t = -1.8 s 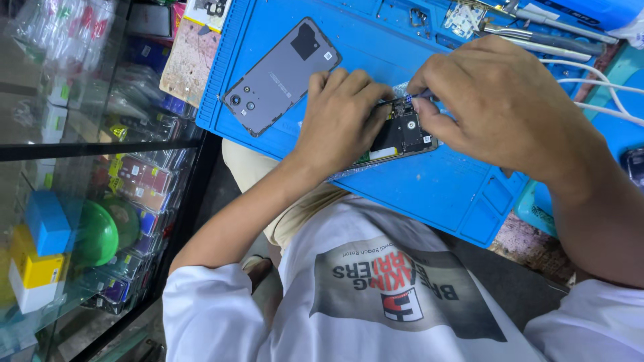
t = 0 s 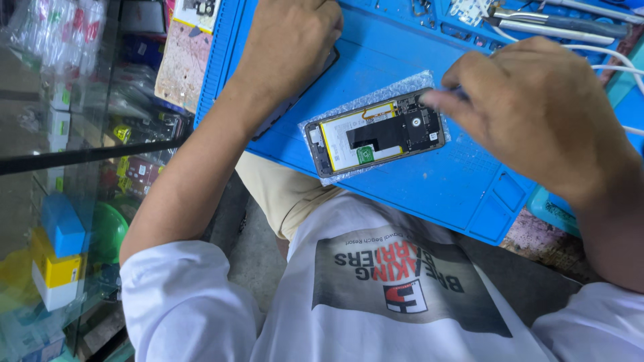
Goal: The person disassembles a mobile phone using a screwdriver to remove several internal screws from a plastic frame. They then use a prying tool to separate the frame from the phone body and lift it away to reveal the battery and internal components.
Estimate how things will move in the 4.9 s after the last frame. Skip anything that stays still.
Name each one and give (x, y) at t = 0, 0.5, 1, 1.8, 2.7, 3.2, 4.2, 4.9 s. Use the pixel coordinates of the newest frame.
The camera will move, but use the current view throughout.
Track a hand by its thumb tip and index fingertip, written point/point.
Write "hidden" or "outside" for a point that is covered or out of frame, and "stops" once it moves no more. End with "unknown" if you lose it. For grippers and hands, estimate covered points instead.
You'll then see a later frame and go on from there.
black smartphone with its back removed: (374, 134) (374, 134) (374, 134) (390, 118) (387, 112) (385, 110) (382, 111) (370, 108)
blue precision screwdriver: (453, 93) (428, 92) (446, 80) (435, 88) (445, 80) (443, 76) (446, 71) (421, 97)
left hand: (330, 31)/(326, 29) (320, 20)/(321, 13) unknown
right hand: (433, 101)/(457, 84) (431, 92)/(429, 55) (438, 87)/(436, 50) (444, 97)/(452, 79) (452, 85)/(474, 73) (444, 63)/(447, 44) (449, 87)/(446, 43) (429, 100)/(445, 89)

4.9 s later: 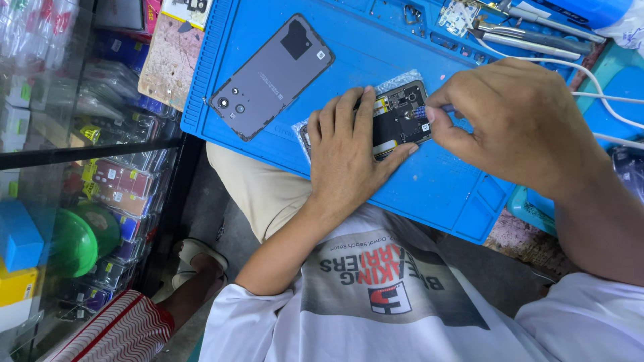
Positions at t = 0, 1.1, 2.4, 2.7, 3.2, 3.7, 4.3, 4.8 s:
black smartphone with its back removed: (378, 122) (377, 121) (390, 131) (387, 135) (387, 135) (376, 139) (378, 139) (380, 127)
blue precision screwdriver: (425, 112) (409, 115) (453, 95) (446, 105) (438, 111) (415, 125) (414, 132) (442, 103)
left hand: (416, 150)/(368, 90) (416, 149)/(367, 90) (429, 154)/(382, 93) (428, 156)/(377, 94) (427, 157)/(380, 96) (414, 159)/(367, 99) (415, 159)/(368, 99) (410, 153)/(365, 94)
right hand: (433, 115)/(448, 105) (409, 124)/(414, 105) (459, 90)/(449, 68) (446, 109)/(433, 83) (441, 116)/(421, 86) (434, 139)/(418, 114) (415, 147)/(406, 105) (446, 109)/(462, 98)

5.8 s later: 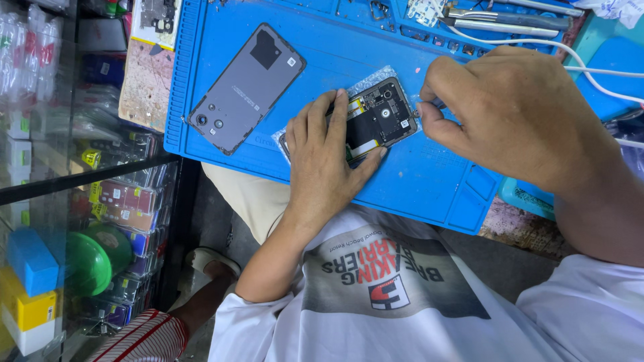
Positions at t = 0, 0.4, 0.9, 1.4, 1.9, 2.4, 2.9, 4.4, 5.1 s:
black smartphone with its back removed: (355, 124) (356, 124) (355, 124) (353, 123) (352, 121) (352, 127) (356, 131) (358, 129) (354, 99)
blue precision screwdriver: (419, 113) (413, 116) (421, 114) (428, 111) (405, 131) (391, 139) (400, 143) (494, 46) (458, 32)
left hand: (382, 153)/(340, 91) (383, 151)/(341, 91) (379, 149)/(337, 88) (379, 150)/(336, 89) (379, 149)/(334, 88) (378, 152)/(332, 93) (381, 155)/(336, 96) (358, 173)/(336, 106) (339, 120)/(332, 107)
right hand: (426, 108)/(445, 99) (408, 120)/(398, 82) (426, 103)/(428, 87) (433, 122)/(449, 112) (412, 142)/(427, 132) (395, 148)/(390, 125) (410, 150)/(389, 113) (479, 69)/(477, 54) (484, 64)/(481, 53)

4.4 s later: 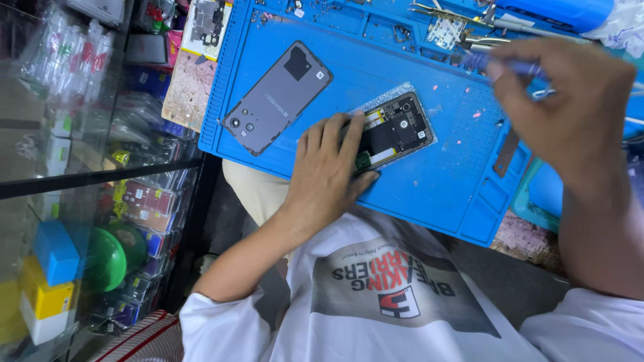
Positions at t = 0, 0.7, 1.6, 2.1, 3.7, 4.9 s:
black smartphone with its back removed: (376, 139) (375, 109) (334, 95) (384, 146) (379, 158) (352, 84)
blue precision screwdriver: (508, 66) (484, 60) (493, 68) stops
left hand: (374, 179)/(358, 114) (360, 126)/(354, 115) (308, 75)/(322, 68) (377, 181)/(384, 152) (335, 47)/(346, 26) (329, 104)/(327, 87)
right hand: (493, 86)/(492, 73) (498, 85)/(495, 75) (501, 88)/(493, 79) (472, 91)/(464, 83) (480, 91)/(470, 83) (471, 93)/(466, 80)

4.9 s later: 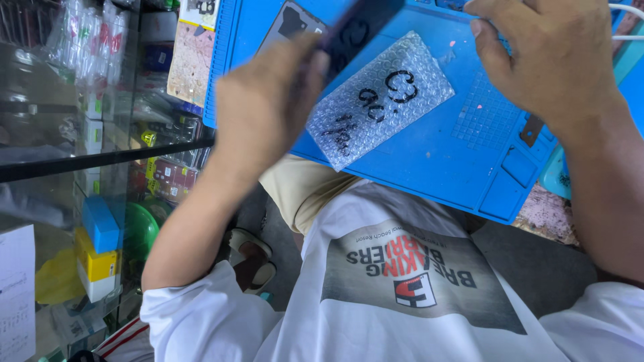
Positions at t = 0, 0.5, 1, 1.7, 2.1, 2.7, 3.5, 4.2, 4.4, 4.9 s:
black smartphone with its back removed: (347, 40) (389, 108) (389, 108) (378, 112) (369, 84) (351, 58) (357, 56) (376, 63) (384, 66) (395, 74)
left hand: (318, 64)/(313, 44) (353, 85)/(360, 66) (367, 25)/(361, 19) (353, 156)/(354, 101) (334, 95)/(290, 47) (384, 72)/(326, 8) (395, 77)/(318, 9) (392, 75)/(343, 11) (400, 80)/(350, 12) (414, 93)/(363, 7)
right hand: (492, 41)/(485, 25) (504, 48)/(501, 31) unknown

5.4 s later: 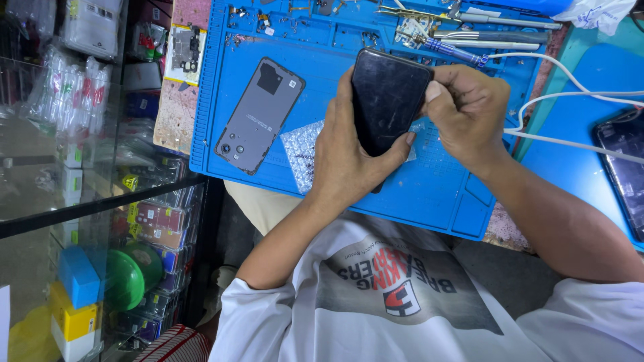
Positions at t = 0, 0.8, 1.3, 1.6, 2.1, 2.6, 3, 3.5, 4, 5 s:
black smartphone with its back removed: (385, 109) (370, 112) (369, 115) (373, 124) (368, 140) (362, 164) (358, 175) (364, 161) (353, 63) (365, 80)
left hand: (410, 140)/(349, 64) (380, 151)/(350, 66) (379, 156)/(354, 68) (377, 164)/(358, 75) (374, 173)/(366, 99) (363, 184)/(377, 122) (346, 200)/(370, 137) (345, 182)/(392, 134) (391, 113)/(311, 59) (394, 112)/(333, 63)
right hand: (431, 86)/(417, 82) (417, 110)/(400, 101) (419, 120)/(406, 115) (422, 127)/(411, 121) (413, 126)/(399, 100) (412, 140)/(405, 135) (409, 161)/(405, 151) (420, 176)/(393, 164) (403, 136)/(388, 100) (399, 134)/(391, 111)

